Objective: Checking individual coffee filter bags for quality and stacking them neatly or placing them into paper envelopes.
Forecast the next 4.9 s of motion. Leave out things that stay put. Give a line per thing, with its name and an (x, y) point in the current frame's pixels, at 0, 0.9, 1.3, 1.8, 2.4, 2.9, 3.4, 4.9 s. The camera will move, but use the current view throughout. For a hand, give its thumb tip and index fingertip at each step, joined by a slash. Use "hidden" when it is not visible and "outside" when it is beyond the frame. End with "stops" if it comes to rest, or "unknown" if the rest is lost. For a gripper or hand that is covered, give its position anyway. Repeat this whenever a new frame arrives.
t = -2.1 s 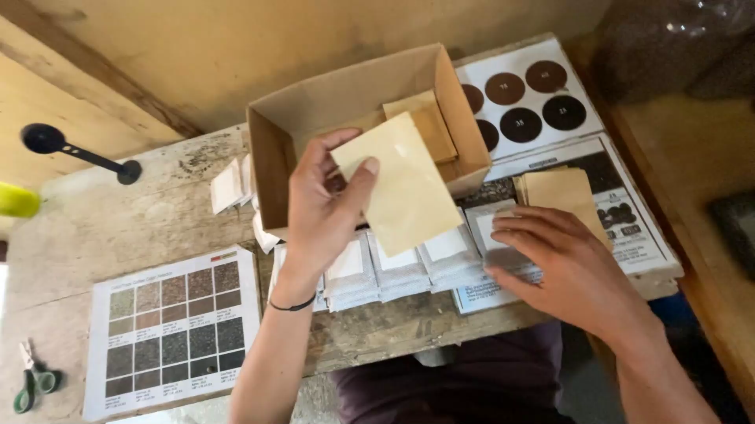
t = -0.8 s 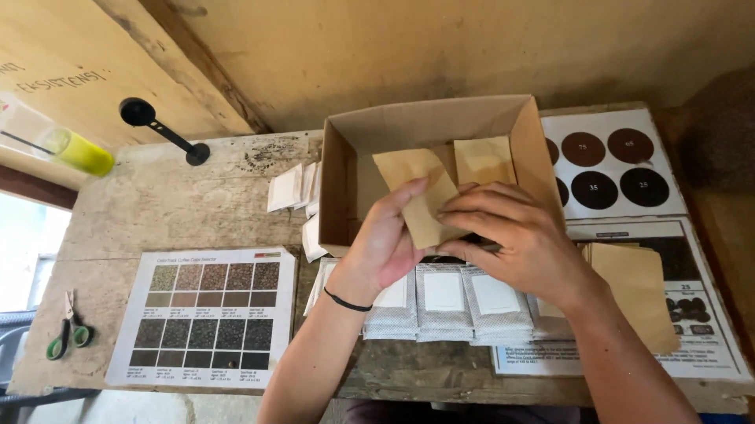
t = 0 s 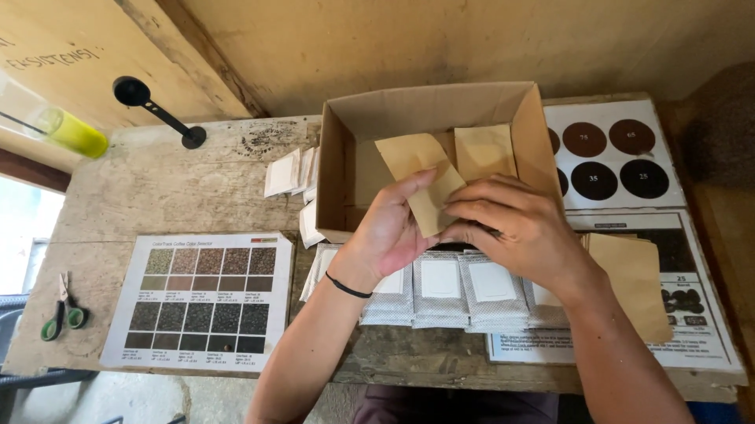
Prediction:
white coffee filter bag: (541, 297) (541, 297) (541, 297) (541, 297) (541, 297) (541, 297) (541, 297) (554, 281)
left hand: (432, 166)/(453, 179) (419, 165)/(449, 166) (420, 163)/(444, 158) (411, 169)/(393, 148) (382, 159)/(391, 138) (425, 171)/(444, 163) (420, 167)/(448, 166) (436, 170)/(438, 166)
right hand: (441, 232)/(446, 216) (445, 204)/(445, 199) (460, 196)/(446, 196) (462, 189)/(464, 209) (446, 216)/(447, 234) (403, 226)/(411, 205) (396, 236)/(405, 196) (561, 309)/(548, 285)

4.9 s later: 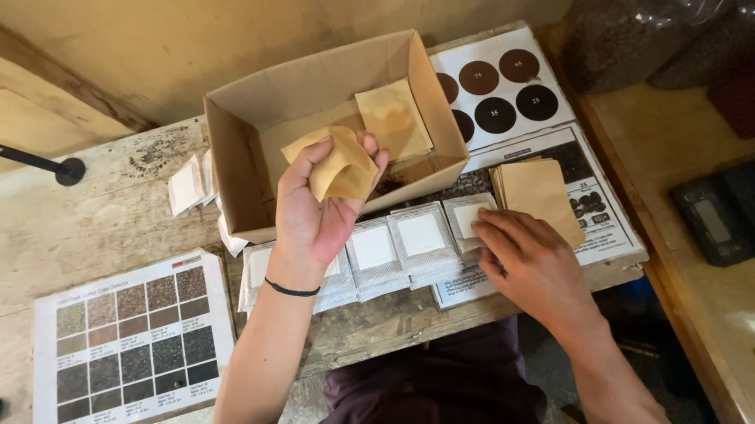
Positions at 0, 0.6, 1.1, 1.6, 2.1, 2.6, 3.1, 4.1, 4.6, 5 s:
brown paper envelope: (335, 163) (331, 163) (328, 161) (328, 162) (324, 160) (319, 161) (313, 159) (289, 155) (279, 151) (279, 153)
white coffee filter bag: (472, 220) (472, 226) (460, 228) (462, 226) (497, 196) (471, 195) (393, 221) (336, 226) (356, 206) (355, 219)
left hand: (332, 142)/(335, 137) (328, 143)/(332, 138) (325, 141)/(330, 133) (324, 142)/(342, 139) (318, 139)/(336, 136) (310, 137)/(331, 135) (307, 135)/(302, 134) (285, 138)/(252, 115) (276, 136)/(270, 108) (280, 132)/(301, 96)
right hand: (487, 244)/(470, 226) (501, 223)/(489, 210) (489, 214)/(478, 206) (478, 252)/(475, 227) (522, 205)/(530, 205) (477, 198)/(482, 180) (401, 217)/(411, 207) (354, 227)/(351, 208) (373, 209)/(380, 195) (373, 197)/(367, 188)

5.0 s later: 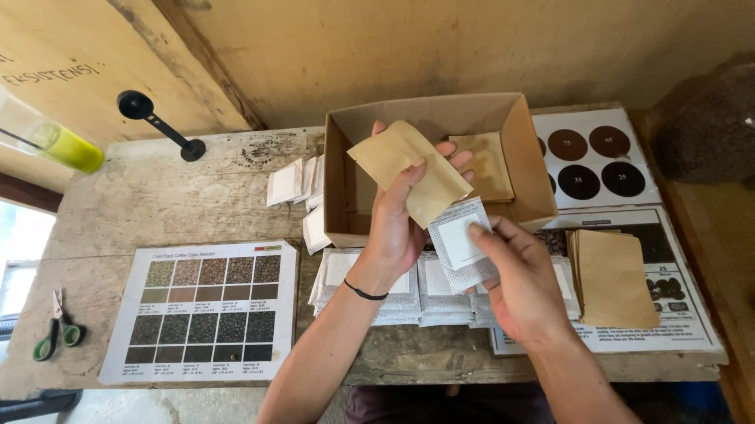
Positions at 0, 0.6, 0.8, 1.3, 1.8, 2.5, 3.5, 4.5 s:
brown paper envelope: (409, 172) (426, 178) (431, 178) (428, 177) (432, 179) (430, 178) (452, 166) (438, 159)
white coffee filter bag: (465, 243) (469, 251) (470, 254) (470, 251) (474, 248) (472, 239) (519, 189) (501, 150)
left hand: (421, 155)/(440, 130) (446, 161)/(470, 138) (454, 170)/(472, 140) (441, 164)/(460, 133) (453, 173)/(465, 131) (449, 176)/(449, 123) (431, 165)/(414, 134) (424, 163)/(426, 153)
right hand: (473, 228)/(464, 219) (472, 220)/(455, 226) (469, 216)/(454, 225) (477, 239)/(469, 224) (482, 231)/(489, 210) (473, 232)/(481, 210) (521, 190)/(539, 170) (503, 161)/(507, 148)

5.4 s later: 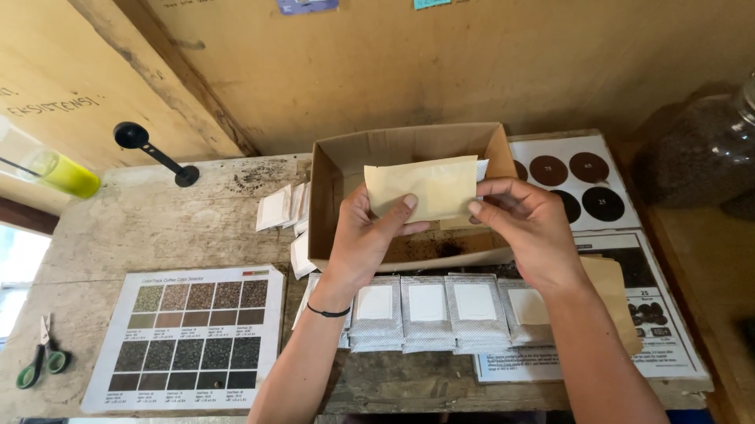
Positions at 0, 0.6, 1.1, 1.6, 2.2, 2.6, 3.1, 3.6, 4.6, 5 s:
brown paper envelope: (421, 191) (428, 195) (434, 187) (439, 191) (446, 193) (443, 203) (450, 188) (455, 184) (454, 240) (444, 212)
left hand: (414, 198)/(412, 183) (419, 195)/(421, 185) (399, 184)/(415, 177) (403, 187)/(421, 179) (421, 197)/(425, 182) (416, 200)/(421, 197) (429, 208)/(429, 205) (438, 220)/(433, 214) (441, 215)/(444, 220) (434, 205)/(431, 201)
right hand: (473, 209)/(474, 195) (465, 209)/(474, 198) (470, 200)/(478, 191) (460, 209)/(462, 198) (465, 208)/(471, 192) (462, 213)/(480, 175) (465, 212)/(473, 213) (455, 221)/(459, 207) (471, 205)/(467, 215) (455, 221)/(456, 218)

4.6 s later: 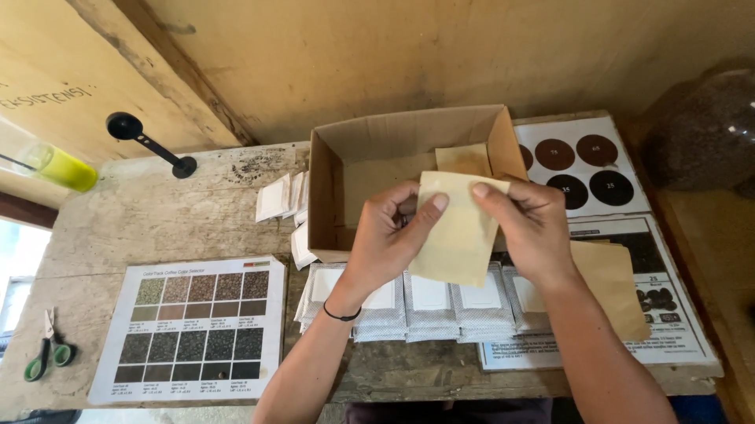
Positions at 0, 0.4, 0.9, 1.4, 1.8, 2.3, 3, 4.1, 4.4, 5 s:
brown paper envelope: (457, 227) (446, 198) (464, 179) (461, 187) (466, 184) (465, 171) (464, 166) (452, 160) (464, 185) (463, 181)
left hand: (443, 202)/(446, 207) (435, 191)/(432, 188) (430, 198)/(434, 200) (428, 194)/(436, 191) (436, 200)/(437, 201) (444, 204)/(440, 187) (444, 206)/(445, 199) (442, 176)/(434, 181) (457, 198)/(443, 201) (455, 189)/(442, 190)
right hand: (474, 191)/(470, 201) (457, 208)/(458, 205) (466, 191)/(459, 181) (463, 206)/(459, 188) (459, 203)/(457, 188) (460, 201)/(461, 185) (456, 211)/(460, 186) (530, 156)/(535, 149) (524, 160)/(525, 155) (521, 182)/(525, 165)

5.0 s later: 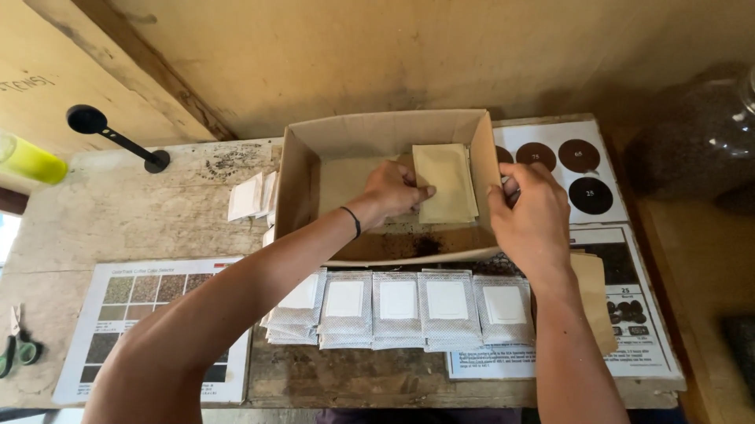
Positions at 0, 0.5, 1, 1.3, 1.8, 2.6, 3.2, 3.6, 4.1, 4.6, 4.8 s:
left hand: (433, 192)/(421, 192) (437, 193)/(433, 178) (429, 163)/(421, 150) (423, 166)/(421, 160) (422, 174)/(424, 169) (429, 318)/(434, 310) (485, 366)/(495, 362) (463, 357)/(474, 354) (453, 357)/(463, 354) stops
right hand: (497, 190)/(502, 172) (496, 188)/(501, 171) (495, 189)/(499, 172) (494, 189)/(498, 171) (491, 189)/(496, 171) (533, 175)/(538, 207) (552, 351)/(561, 312) (565, 348)/(564, 319) (571, 346)/(561, 325) (573, 339)/(570, 334) (584, 330)/(590, 336)

